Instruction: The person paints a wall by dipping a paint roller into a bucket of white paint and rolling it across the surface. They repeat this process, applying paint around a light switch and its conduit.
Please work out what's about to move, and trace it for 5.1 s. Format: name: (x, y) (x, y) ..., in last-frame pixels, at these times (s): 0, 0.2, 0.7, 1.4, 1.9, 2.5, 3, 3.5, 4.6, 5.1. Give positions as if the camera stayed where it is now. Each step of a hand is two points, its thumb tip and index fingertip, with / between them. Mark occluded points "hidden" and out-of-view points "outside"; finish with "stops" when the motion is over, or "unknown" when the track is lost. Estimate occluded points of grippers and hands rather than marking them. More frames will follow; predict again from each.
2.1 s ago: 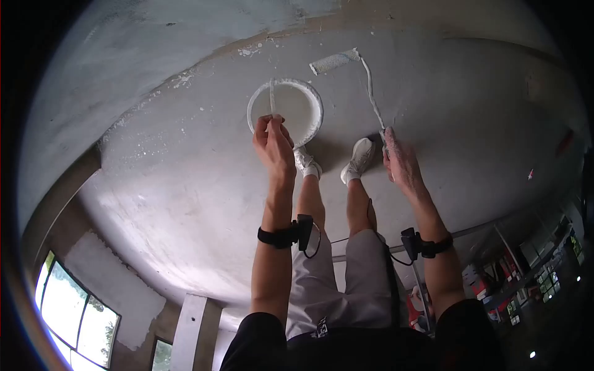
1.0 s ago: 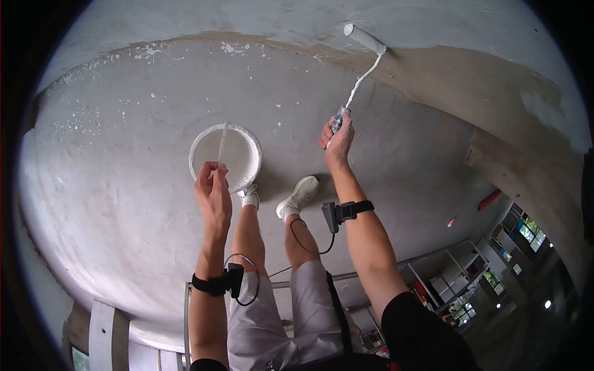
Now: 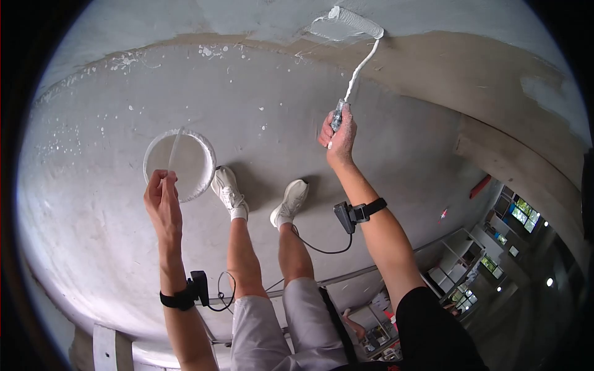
white paint bucket: (179, 165) (188, 163) (199, 182) (185, 184) (190, 187) (191, 183) (191, 180) (196, 188) (196, 188) (188, 193)
small paint roller: (356, 71) (386, 74) (331, 74) (376, 78) (344, 78) (358, 76) (437, 94) (377, 88) (338, 79) (358, 80)
left hand: (169, 173)/(174, 182) (180, 172)/(182, 183) (196, 193)/(194, 204) (185, 196)/(184, 210) (194, 195)/(192, 210) (197, 194)/(194, 208) (204, 195)/(198, 209) (204, 201)/(199, 211) (208, 204)/(204, 209) (202, 209)/(198, 216)
right hand: (346, 104)/(335, 123) (376, 108)/(357, 127) (328, 97)/(318, 116) (379, 107)/(365, 128) (345, 93)/(337, 108) (365, 98)/(353, 114) (443, 138)/(421, 162) (381, 106)/(368, 123) (343, 93)/(329, 110) (369, 105)/(357, 126)

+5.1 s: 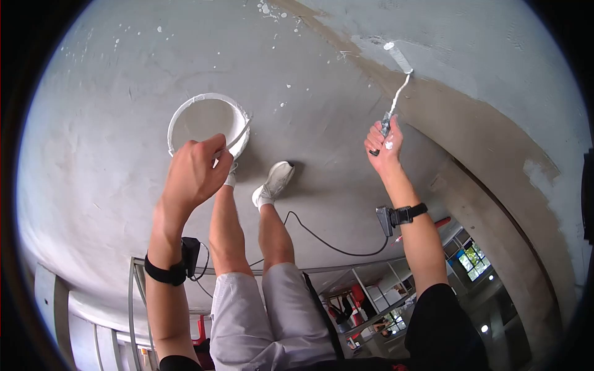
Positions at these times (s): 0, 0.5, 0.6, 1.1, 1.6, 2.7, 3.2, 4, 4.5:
white paint bucket: (209, 130) (213, 124) (214, 125) (210, 122) (240, 122) (236, 139) (253, 158) (232, 150) (264, 168)
small paint roller: (398, 93) (432, 106) (411, 92) (353, 65) (449, 116) (351, 73) (420, 112) (390, 98) (487, 157)
left hand: (220, 153)/(212, 159) (228, 149)/(220, 154) (227, 148)/(218, 154) (222, 146)/(213, 152) (255, 148)/(247, 152) (236, 162)/(229, 167) (254, 183)/(245, 186) (240, 181)/(235, 184) (269, 205)/(259, 209)
right hand: (397, 116)/(381, 129) (428, 138)/(410, 154) (411, 121)/(393, 136) (353, 81)/(337, 91) (440, 155)/(420, 170) (348, 87)/(333, 98) (412, 133)/(396, 145) (387, 117)/(372, 127) (471, 187)/(453, 199)

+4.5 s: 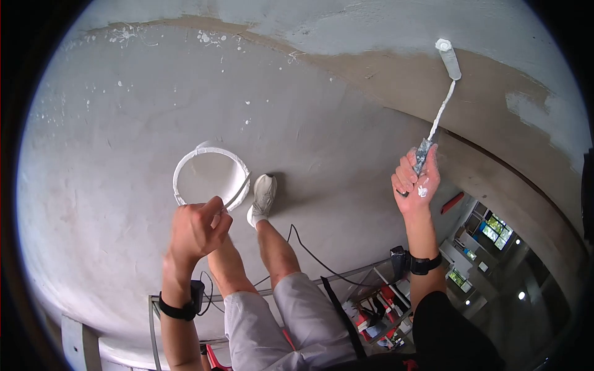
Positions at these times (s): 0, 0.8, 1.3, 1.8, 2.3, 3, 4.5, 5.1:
white paint bucket: (212, 181) (199, 316) (252, 265) (277, 228) (252, 203) (292, 177) (273, 168) (218, 195)
small paint roller: (443, 108) (525, 164) (457, 118) (458, 120) (381, 99) (483, 112) (306, 200) (267, 192)
left hand: (223, 212)/(215, 217) (211, 328)/(203, 334) (252, 291)/(242, 301) (283, 264)/(270, 270) (256, 226)/(248, 236) (294, 205)/(287, 212) (284, 193)/(273, 196) (264, 218)/(253, 223)
right hand: (436, 147)/(417, 165) (506, 199)/(483, 218) (445, 153)/(423, 174) (444, 157)/(422, 178) (375, 118)/(360, 135) (475, 153)/(449, 167) (342, 262)/(339, 249) (279, 208)/(294, 209)

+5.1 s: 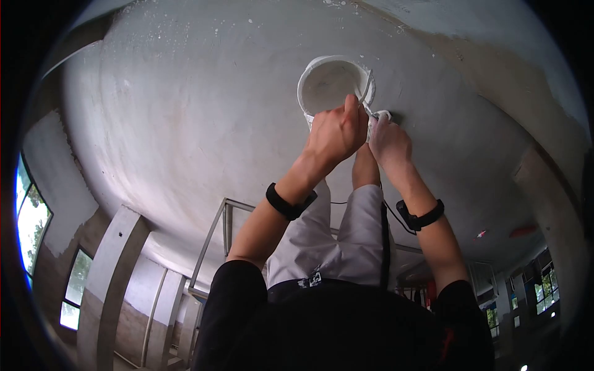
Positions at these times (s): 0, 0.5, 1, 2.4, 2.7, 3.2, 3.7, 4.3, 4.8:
white paint bucket: (335, 88) (316, 85) (309, 84) (326, 103) (330, 101) (341, 102) (353, 95) (375, 82) (368, 76)
small paint roller: (367, 108) (350, 93) (341, 89) (345, 121) (347, 119) (354, 120) (367, 132) (407, 129) (464, 80)
left hand: (362, 110)/(353, 111) (355, 114)/(346, 118) (343, 108)/(336, 112) (347, 122)/(341, 122) (349, 120)/(344, 121) (359, 121)/(355, 120) (368, 106)/(362, 109) (370, 79)/(364, 86) (365, 72)/(358, 80)
right hand: (373, 120)/(383, 127) (363, 119)/(372, 115) (359, 118)/(368, 113) (360, 145)/(363, 143) (362, 141)/(369, 142) (365, 143)/(374, 150) (383, 153)/(385, 158) (429, 170)/(425, 176) (459, 111)/(446, 113)

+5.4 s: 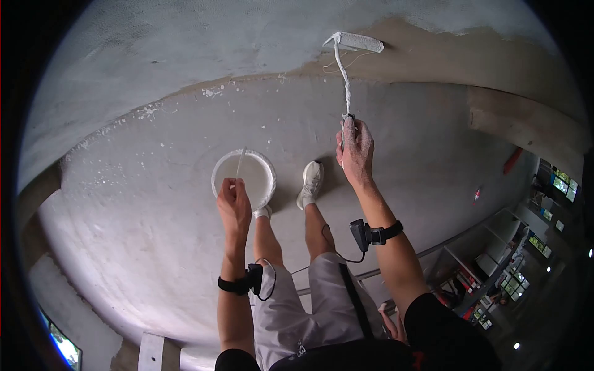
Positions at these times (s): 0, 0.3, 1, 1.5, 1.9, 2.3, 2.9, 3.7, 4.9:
white paint bucket: (243, 179) (234, 176) (234, 191) (232, 192) (231, 190) (234, 189) (231, 190) (226, 188) (227, 185)
small paint roller: (344, 76) (370, 74) (371, 73) (325, 89) (345, 73) (427, 61) (348, 79) (333, 81) (398, 80)
left hand: (238, 179)/(240, 186) (229, 181)/(231, 187) (228, 194)/(230, 201) stops
right hand: (348, 120)/(341, 126) (372, 127)/(363, 131) (376, 126)/(365, 132) (333, 126)/(330, 138) (348, 124)/(341, 135) (420, 147)/(397, 148) (357, 120)/(345, 142) (339, 119)/(330, 141) (402, 128)/(385, 148)

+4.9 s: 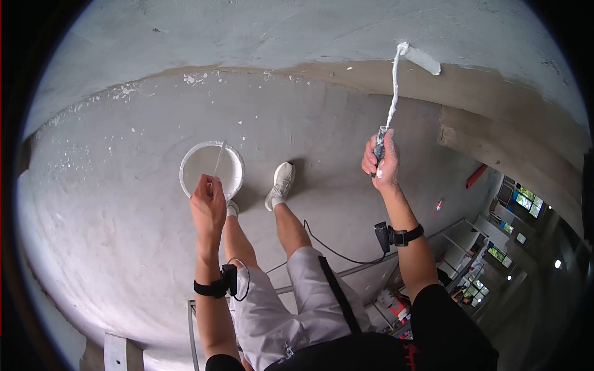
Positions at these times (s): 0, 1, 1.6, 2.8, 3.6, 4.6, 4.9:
white paint bucket: (212, 172) (222, 217) (226, 312) (264, 272) (267, 279) (277, 267) (280, 262)
small paint roller: (395, 89) (478, 104) (542, 173) (513, 159) (448, 112) (423, 113) (379, 104)
left hand: (214, 179)/(215, 187) (217, 230)/(215, 237) (213, 319)/(211, 316) (252, 284)/(244, 282) (255, 294)/(247, 292) (264, 284)/(255, 285) (265, 279)/(258, 278)
right hand: (394, 131)/(375, 148) (472, 160)/(445, 178) (516, 207)/(488, 213) (482, 188)/(460, 197) (430, 148)/(411, 159) (410, 148)/(390, 160) (371, 133)/(356, 150)

